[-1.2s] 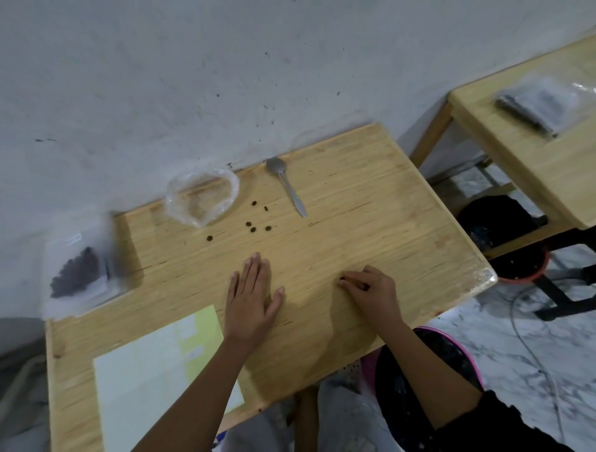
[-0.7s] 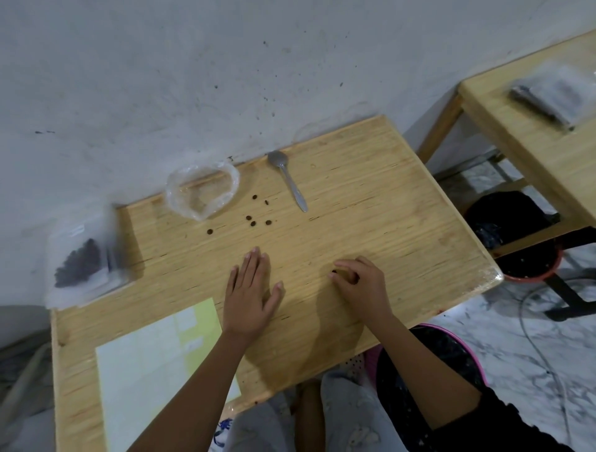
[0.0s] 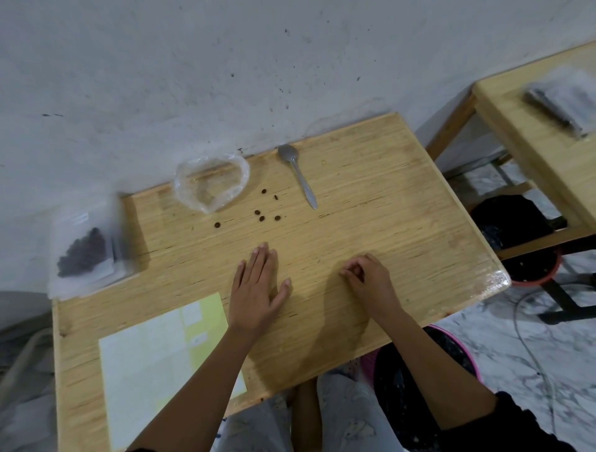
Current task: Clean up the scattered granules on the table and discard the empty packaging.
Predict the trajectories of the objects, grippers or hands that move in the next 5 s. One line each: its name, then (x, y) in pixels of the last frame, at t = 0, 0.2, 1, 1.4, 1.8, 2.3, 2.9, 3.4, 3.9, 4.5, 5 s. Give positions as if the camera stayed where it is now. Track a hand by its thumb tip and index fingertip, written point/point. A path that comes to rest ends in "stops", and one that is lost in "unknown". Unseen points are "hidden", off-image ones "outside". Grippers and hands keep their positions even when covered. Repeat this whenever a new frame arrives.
left hand: (286, 280)/(271, 248) (276, 274)/(266, 248) (259, 257)/(231, 230) (259, 257)/(231, 230) (259, 257)/(231, 231) (259, 257)/(231, 231) (259, 256)/(231, 231) (259, 257)/(231, 231) (256, 256)/(229, 231) (240, 258)/(209, 238) (239, 259)/(207, 239)
right hand: (341, 270)/(343, 271) (347, 248)/(348, 251) (270, 220)/(271, 210) (275, 219)/(280, 207) (283, 207)/(286, 209) (258, 218)/(257, 209) (271, 208)/(264, 209) (251, 212)/(252, 208) (252, 212)/(252, 212) (213, 223)/(212, 211) (214, 227)/(216, 225)

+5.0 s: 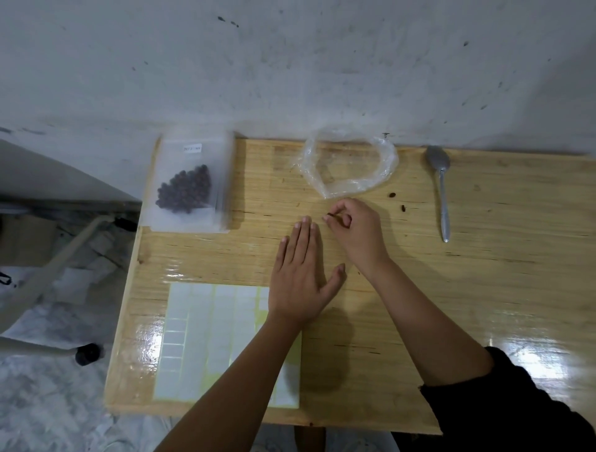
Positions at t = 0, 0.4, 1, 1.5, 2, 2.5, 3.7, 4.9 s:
clear empty plastic bag: (347, 164) (347, 164) (347, 164) (347, 164) (347, 164) (347, 164) (396, 169) outside
left hand: (340, 264)/(310, 224) (340, 263)/(311, 220) (340, 263)/(312, 220) (341, 262)/(312, 221) (340, 262)/(311, 219) (340, 262)/(312, 220) (364, 154)/(366, 117) outside
right hand: (325, 215)/(328, 215) (388, 214)/(386, 218) (401, 205)/(402, 205) (382, 217)/(385, 214) (395, 194)/(398, 187) (391, 192)/(394, 188) (502, 212)/(502, 216) outside

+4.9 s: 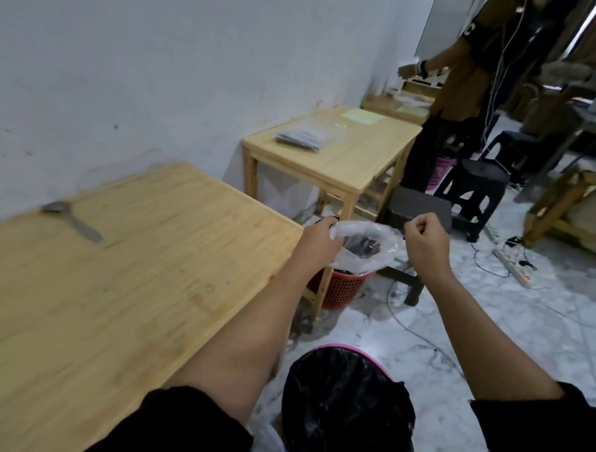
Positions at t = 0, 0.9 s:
clear empty plastic bag: (365, 247) (369, 403)
left hand: (338, 237)/(338, 222) (363, 383)/(353, 364)
right hand: (409, 223)/(411, 230) (395, 382)/(384, 381)

